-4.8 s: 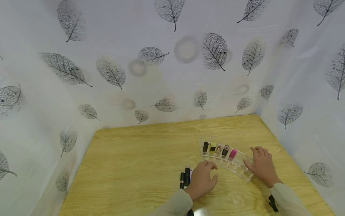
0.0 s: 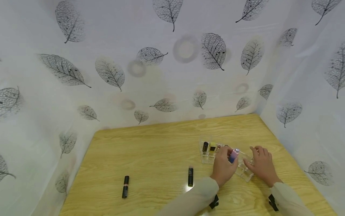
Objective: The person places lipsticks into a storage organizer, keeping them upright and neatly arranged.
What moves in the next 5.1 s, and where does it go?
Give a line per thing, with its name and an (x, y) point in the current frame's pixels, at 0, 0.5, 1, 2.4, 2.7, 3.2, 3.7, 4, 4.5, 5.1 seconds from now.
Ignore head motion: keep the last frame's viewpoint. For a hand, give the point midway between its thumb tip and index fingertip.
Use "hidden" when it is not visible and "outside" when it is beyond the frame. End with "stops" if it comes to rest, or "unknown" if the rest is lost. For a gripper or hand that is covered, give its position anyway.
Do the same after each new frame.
pink and blue gradient lipstick: (234, 156) (239, 156) (242, 156) (239, 158) stops
left hand: (236, 155) (241, 155) (243, 156) (240, 157) (238, 158) (231, 163) (211, 167) (195, 166) (167, 159) (123, 160)

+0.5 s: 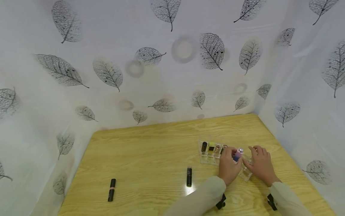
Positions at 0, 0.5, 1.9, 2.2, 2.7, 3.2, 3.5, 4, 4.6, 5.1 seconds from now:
left hand: (240, 155) (242, 155) (239, 156) (237, 157) (230, 163) (210, 167) (194, 166) (166, 159) (121, 161) (85, 175)

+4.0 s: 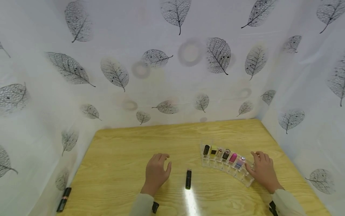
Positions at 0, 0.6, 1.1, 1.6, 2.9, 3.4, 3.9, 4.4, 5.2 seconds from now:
black lipstick with rose-gold band: (64, 200) (64, 200) (64, 200) (64, 200) (77, 186) (100, 159) (119, 148) (149, 144) (194, 152)
left hand: (169, 160) (124, 160) (88, 172) (68, 190) (75, 189) (96, 159) (117, 146) (148, 141) (196, 151)

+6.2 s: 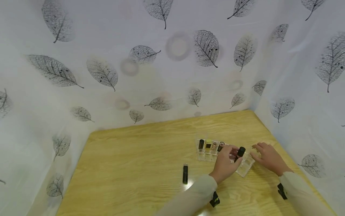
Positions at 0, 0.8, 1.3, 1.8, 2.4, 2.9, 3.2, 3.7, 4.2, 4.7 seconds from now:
black lipstick with rose-gold band: (240, 154) (246, 157) (246, 157) (241, 152) stops
left hand: (241, 155) (249, 156) (248, 156) (244, 154) (243, 157) (227, 163) (203, 164) (186, 170) (185, 170) (187, 171)

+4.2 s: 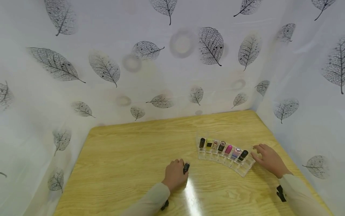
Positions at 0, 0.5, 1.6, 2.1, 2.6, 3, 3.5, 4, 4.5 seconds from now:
black lipstick with clear top: (185, 169) (189, 169) (194, 160) (205, 158) (221, 155) (239, 160) (249, 161) (251, 159) (254, 160)
left hand: (185, 170) (188, 170) (197, 161) (209, 156) (225, 154) (242, 158) (252, 159) (255, 159) (257, 160)

